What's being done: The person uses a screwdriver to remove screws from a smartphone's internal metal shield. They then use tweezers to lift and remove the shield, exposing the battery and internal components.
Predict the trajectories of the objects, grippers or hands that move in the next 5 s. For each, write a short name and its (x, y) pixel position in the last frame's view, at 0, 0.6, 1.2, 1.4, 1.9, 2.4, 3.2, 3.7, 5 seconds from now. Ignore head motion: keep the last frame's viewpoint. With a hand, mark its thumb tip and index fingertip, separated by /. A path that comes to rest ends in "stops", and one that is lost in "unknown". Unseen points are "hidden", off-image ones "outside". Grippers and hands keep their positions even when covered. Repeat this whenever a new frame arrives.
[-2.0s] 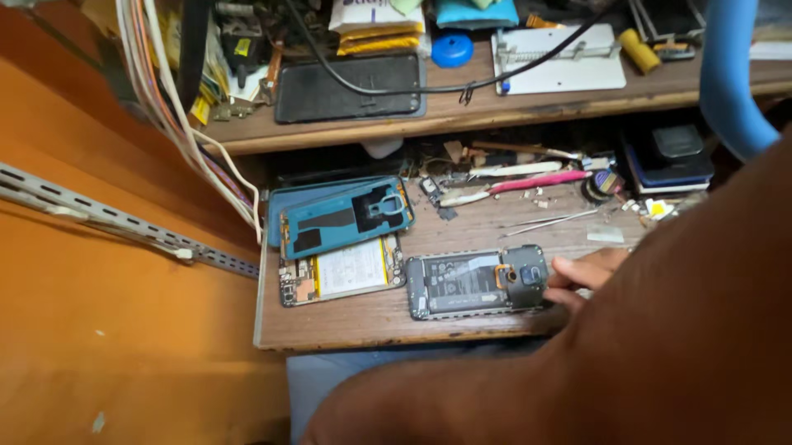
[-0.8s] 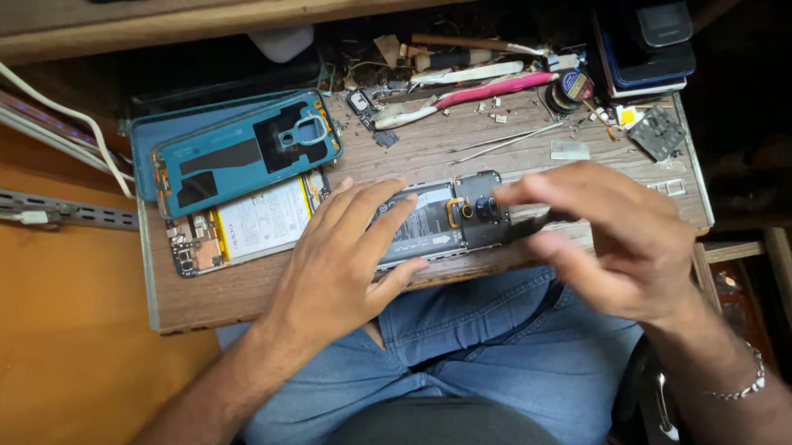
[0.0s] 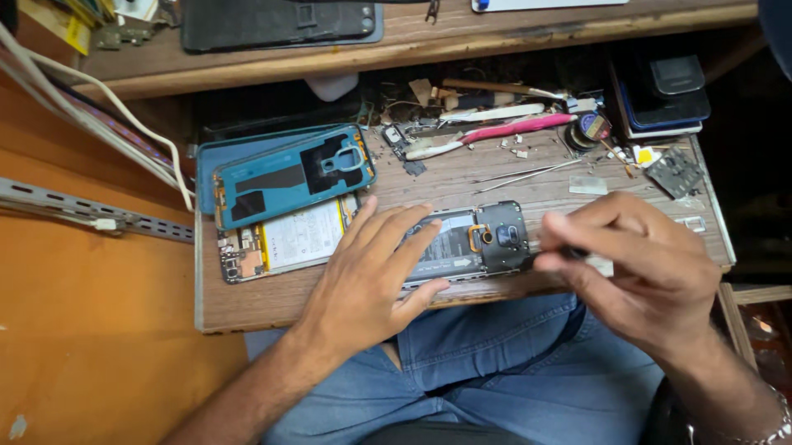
black precision screwdriver: (564, 251) (556, 256) (568, 264) (564, 261) (555, 252) (549, 251) (565, 230) stops
left hand: (441, 291)/(432, 226) (444, 297)/(432, 216) (443, 308)/(420, 200) (442, 310)/(419, 200) (442, 309)/(420, 208) stops
right hand: (547, 258)/(556, 204) (544, 264)/(550, 214) (575, 279)/(555, 242) (536, 285)/(529, 240) (559, 264)/(553, 209) (539, 263)/(548, 207) (560, 231)/(583, 171) (558, 229)/(578, 169) (571, 229)/(572, 187)

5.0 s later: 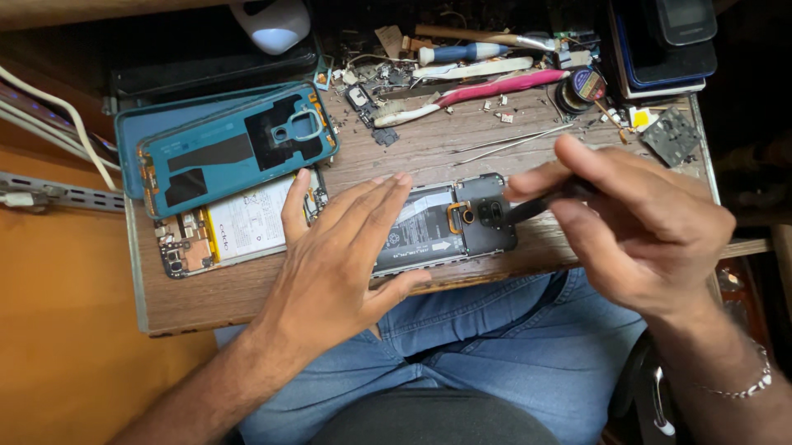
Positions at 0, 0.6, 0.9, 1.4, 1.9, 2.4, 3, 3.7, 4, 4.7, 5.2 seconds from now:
black precision screwdriver: (546, 201) (546, 194) (552, 194) (541, 204) (552, 198) (543, 217) (571, 171) (564, 167) (556, 173) (534, 174) (550, 171)
right hand: (557, 201)/(562, 155) (558, 192)/(577, 132) (571, 194)/(582, 136) (543, 211)/(552, 150) (558, 198)/(574, 139) (535, 217)/(552, 164) (570, 166)/(654, 78) (564, 163)/(631, 81) (543, 182)/(580, 108) (547, 169)/(540, 112) (567, 173)/(583, 107)

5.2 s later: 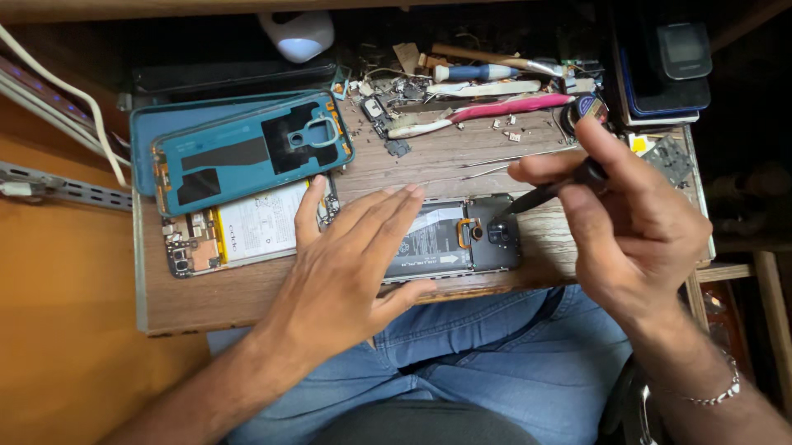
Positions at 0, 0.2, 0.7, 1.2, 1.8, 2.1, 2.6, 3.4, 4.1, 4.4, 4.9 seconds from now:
black precision screwdriver: (553, 189) (550, 195) (556, 193) (549, 196) (558, 189) (557, 192) (580, 173) (568, 186) (574, 187) (567, 191) (553, 204)
right hand: (568, 192)/(588, 130) (543, 195)/(574, 135) (565, 196)/(582, 134) (557, 193)/(584, 131) (556, 193)/(592, 129) (537, 205)/(579, 137) (583, 168)/(633, 103) (567, 190)/(597, 128) (579, 186)/(610, 126) (550, 197)/(586, 148) (553, 197)/(573, 151)

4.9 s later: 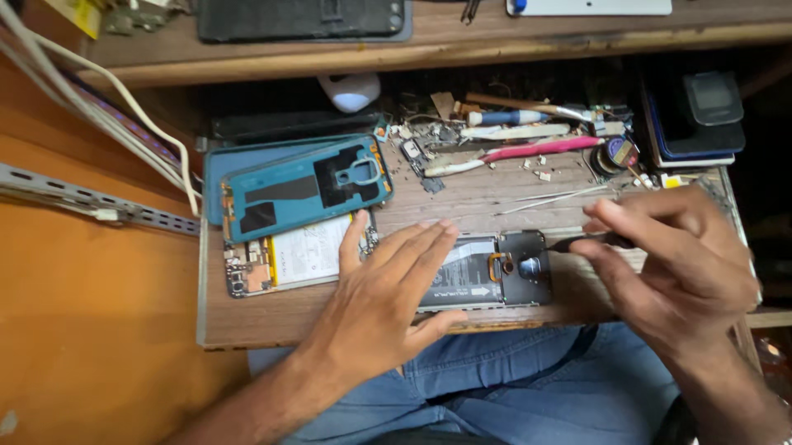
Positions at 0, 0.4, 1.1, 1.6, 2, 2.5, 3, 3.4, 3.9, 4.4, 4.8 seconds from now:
black precision screwdriver: (585, 241) (595, 227) (612, 218) (599, 208) (598, 210) (593, 221) (595, 220) (591, 218) (597, 214) (593, 226) (587, 216)
right hand: (585, 233)/(605, 191) (608, 220)/(643, 163) (598, 216)/(665, 154) (595, 210)/(666, 142) (593, 211)/(655, 144) (594, 216)/(613, 175) (607, 218)/(628, 168) (597, 219)/(625, 165) (605, 211)/(636, 158) (584, 220)/(615, 172) (591, 218)/(626, 167)

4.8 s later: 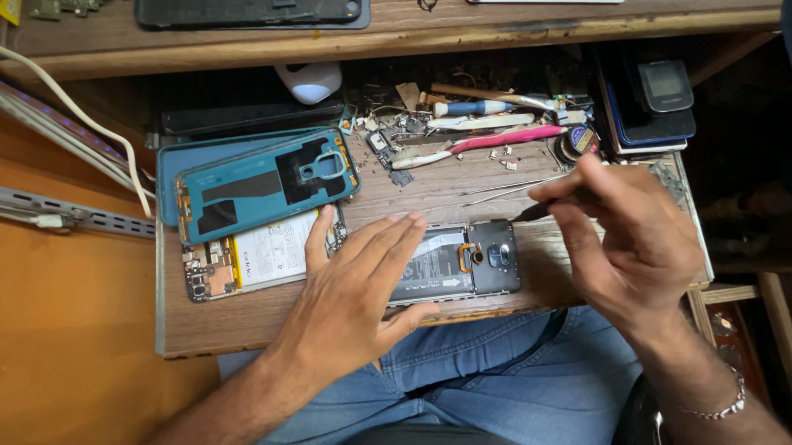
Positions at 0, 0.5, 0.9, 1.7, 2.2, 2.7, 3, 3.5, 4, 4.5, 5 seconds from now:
black precision screwdriver: (554, 204) (569, 198) (525, 202) (496, 214) (498, 194) (501, 200) (498, 197) (502, 192) (508, 194) (514, 188) (547, 225)
right hand: (558, 206)/(588, 154) (565, 203)/(646, 136) (527, 211)/(582, 144) (499, 210)/(497, 171) (508, 204)/(504, 144) (497, 210)/(498, 155) (506, 212)/(510, 151) (511, 195)/(514, 138) (492, 210)/(504, 144) (508, 199)/(542, 121) (586, 256)/(542, 207)

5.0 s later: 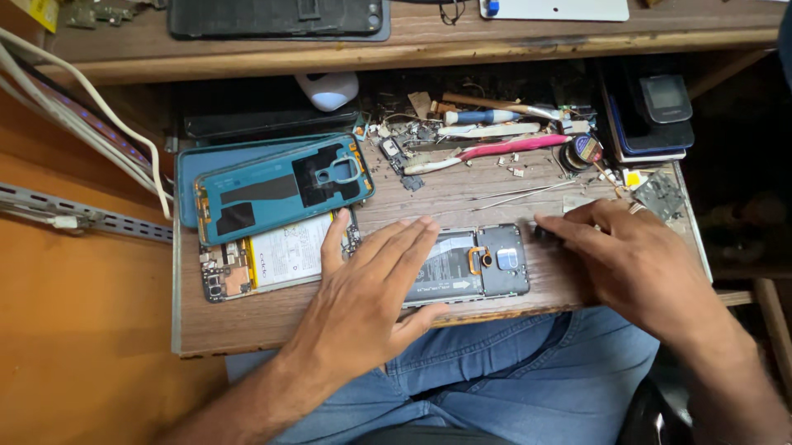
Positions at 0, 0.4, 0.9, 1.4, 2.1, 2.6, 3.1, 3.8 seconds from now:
black precision screwdriver: (551, 231) (581, 232) stops
metal tweezers: (525, 193) (525, 193) (543, 165) (630, 267) (607, 302) (591, 336) (580, 344) (581, 339)
right hand: (587, 263)/(545, 214) (563, 201)/(550, 181) (572, 176)/(580, 168) (626, 272)/(639, 261) (583, 299)/(591, 291) (554, 318)/(570, 313) (545, 323)/(565, 318) (547, 316)/(562, 313)

